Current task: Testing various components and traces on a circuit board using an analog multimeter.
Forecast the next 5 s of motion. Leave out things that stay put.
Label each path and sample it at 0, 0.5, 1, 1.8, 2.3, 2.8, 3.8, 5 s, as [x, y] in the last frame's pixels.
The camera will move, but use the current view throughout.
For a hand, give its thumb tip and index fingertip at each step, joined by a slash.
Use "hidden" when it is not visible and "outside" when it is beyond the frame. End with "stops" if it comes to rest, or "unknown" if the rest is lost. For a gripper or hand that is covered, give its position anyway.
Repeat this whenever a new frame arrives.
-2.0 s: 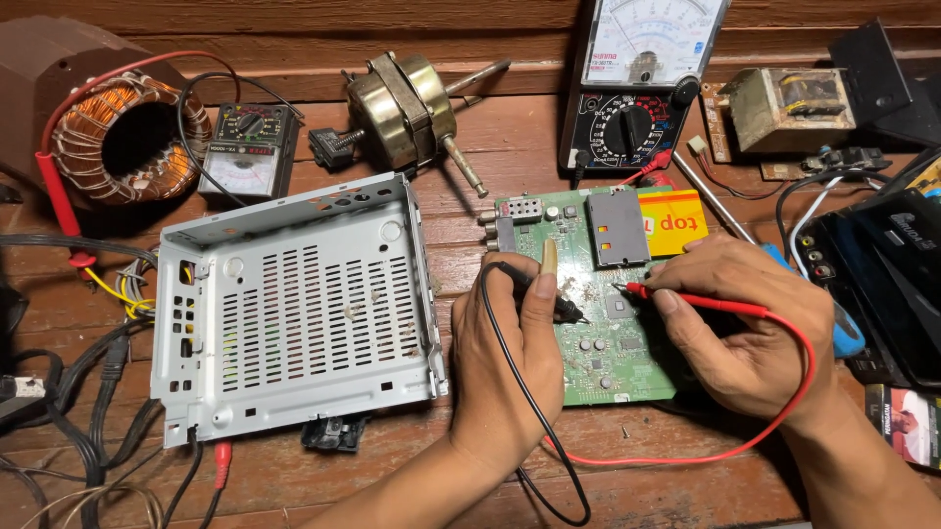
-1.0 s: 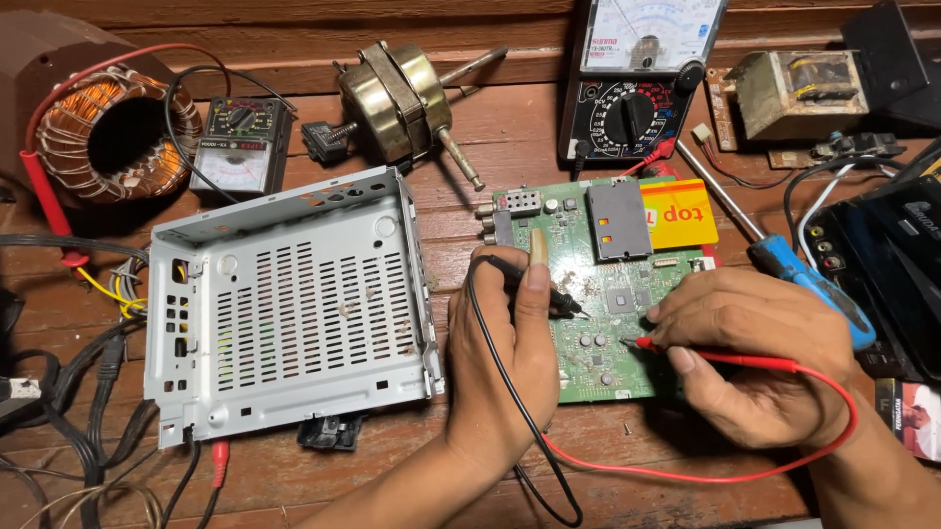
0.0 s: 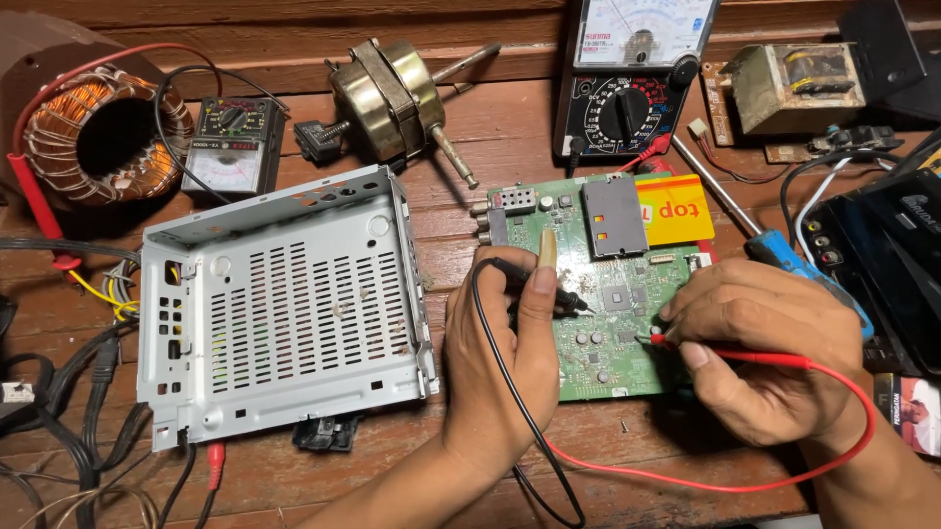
red multimeter probe: [723, 353] [716, 355] [709, 354] [713, 356] [716, 346] [695, 282] [665, 287] [664, 290]
black multimeter probe: [544, 288] [572, 310] [577, 311] [574, 308] [565, 300] [518, 266] [526, 271] [522, 273]
left hand: [538, 276]/[539, 284] [576, 298]/[572, 304] [580, 300]/[579, 308] [580, 300]/[574, 307] [567, 290]/[564, 294] [516, 260]/[520, 265] [528, 263]/[527, 265] [520, 266]/[521, 269]
right hand: [690, 340]/[685, 350] [679, 352]/[667, 356] [674, 347]/[662, 356] [673, 351]/[661, 359] [680, 341]/[661, 346] [659, 275]/[656, 269] [635, 284]/[635, 281] [634, 286]/[630, 285]

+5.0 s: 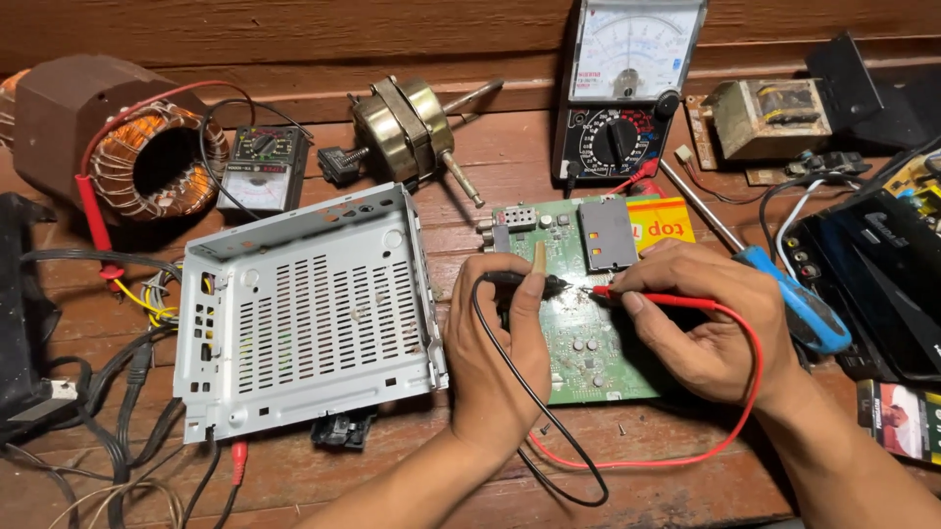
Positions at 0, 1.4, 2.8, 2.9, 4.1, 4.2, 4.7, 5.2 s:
red multimeter probe: [654, 297] [657, 300] [657, 300] [657, 300] [645, 245] stops
black multimeter probe: [526, 281] [531, 282] [532, 282] [532, 281] [523, 271] [525, 276] [511, 251] [486, 243]
left hand: [524, 274]/[525, 278] [534, 276]/[534, 282] [536, 276]/[534, 281] [534, 276]/[534, 281] [527, 266]/[530, 267] [542, 263]/[541, 266] [521, 241]/[532, 225] [497, 231]/[509, 235]
right hand: [628, 293]/[624, 292] [632, 296]/[628, 295] [633, 295]/[628, 298] [633, 297]/[626, 297] [623, 244]/[620, 235] stops

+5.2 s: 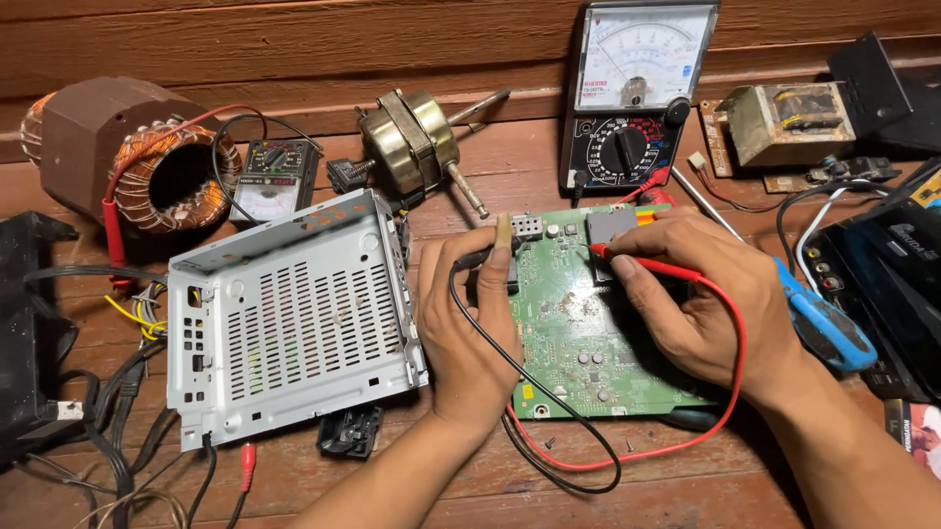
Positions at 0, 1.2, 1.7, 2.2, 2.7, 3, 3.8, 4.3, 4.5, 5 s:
red multimeter probe: [647, 263] [629, 263] [628, 264] [626, 266] [621, 269] [623, 270] [625, 269] [630, 253] [643, 227] [630, 219]
black multimeter probe: [485, 256] [516, 249] stops
left hand: [495, 244]/[509, 246] [519, 246]/[528, 247] [521, 247]/[529, 249] [526, 248]/[530, 249] [525, 248]/[534, 247] [528, 248]/[532, 249] [526, 248]/[532, 251] stops
right hand: [622, 261]/[619, 254] [604, 262]/[599, 253] [603, 261]/[598, 252] [601, 262]/[594, 257] [597, 268]/[593, 259] [597, 268]/[592, 259] [602, 264]/[597, 261] [604, 253]/[601, 247] [618, 230]/[621, 224] [606, 225]/[599, 217]

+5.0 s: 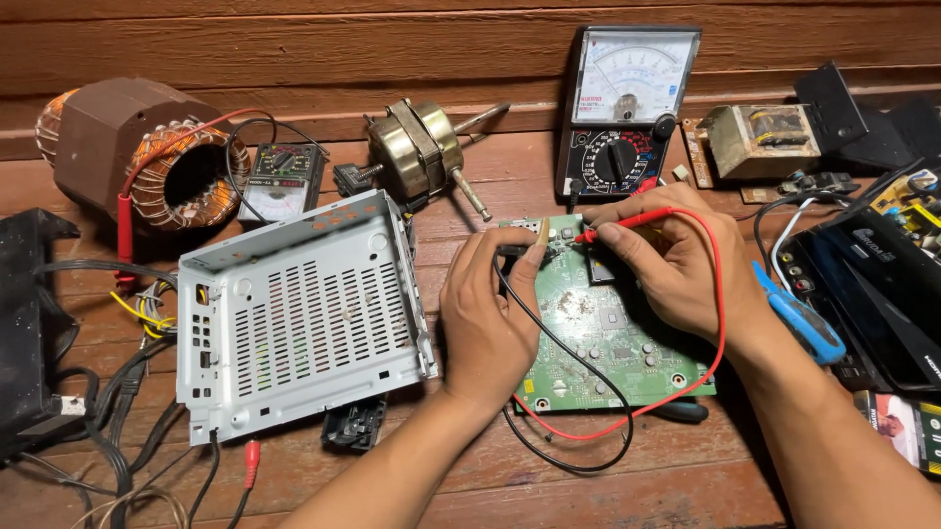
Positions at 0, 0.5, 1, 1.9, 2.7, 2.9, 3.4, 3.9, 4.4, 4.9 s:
red multimeter probe: [625, 223] [626, 224] [625, 225] [624, 228] [630, 232] [629, 232] [627, 234] [621, 242] stops
right hand: [604, 228]/[596, 221] [604, 231]/[596, 224] [608, 230]/[600, 220] [605, 232]/[591, 214] [609, 234]/[600, 226] [606, 236]/[601, 227] [605, 237]/[597, 232] [598, 244]/[592, 240] stops

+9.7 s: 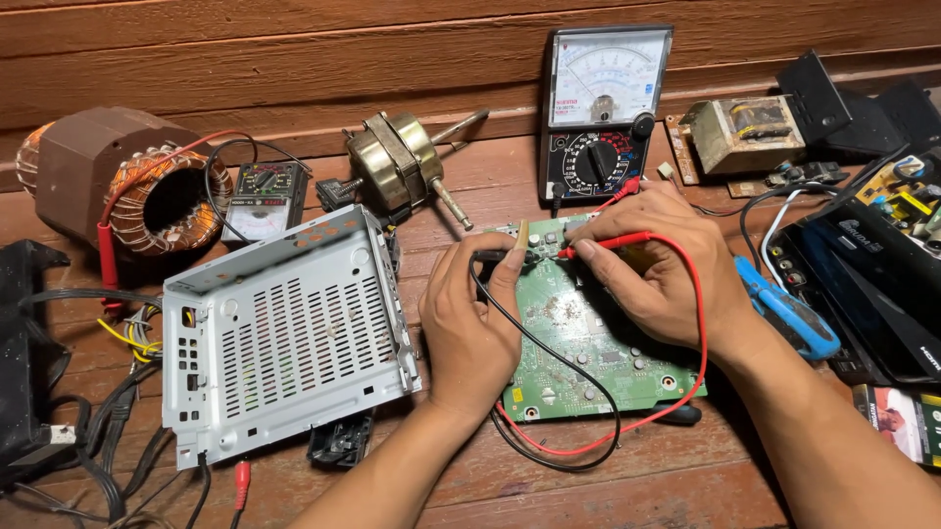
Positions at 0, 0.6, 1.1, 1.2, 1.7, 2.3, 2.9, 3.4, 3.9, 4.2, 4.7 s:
right hand: [582, 243]/[578, 244] [577, 252]/[581, 250] [578, 256]/[579, 260] [580, 252]/[581, 256] [579, 244]/[576, 242] [582, 245]/[577, 242] [582, 247]/[579, 246] [585, 244]/[584, 251] [579, 251]/[579, 254] [578, 252]/[581, 254] [600, 235]/[597, 237]

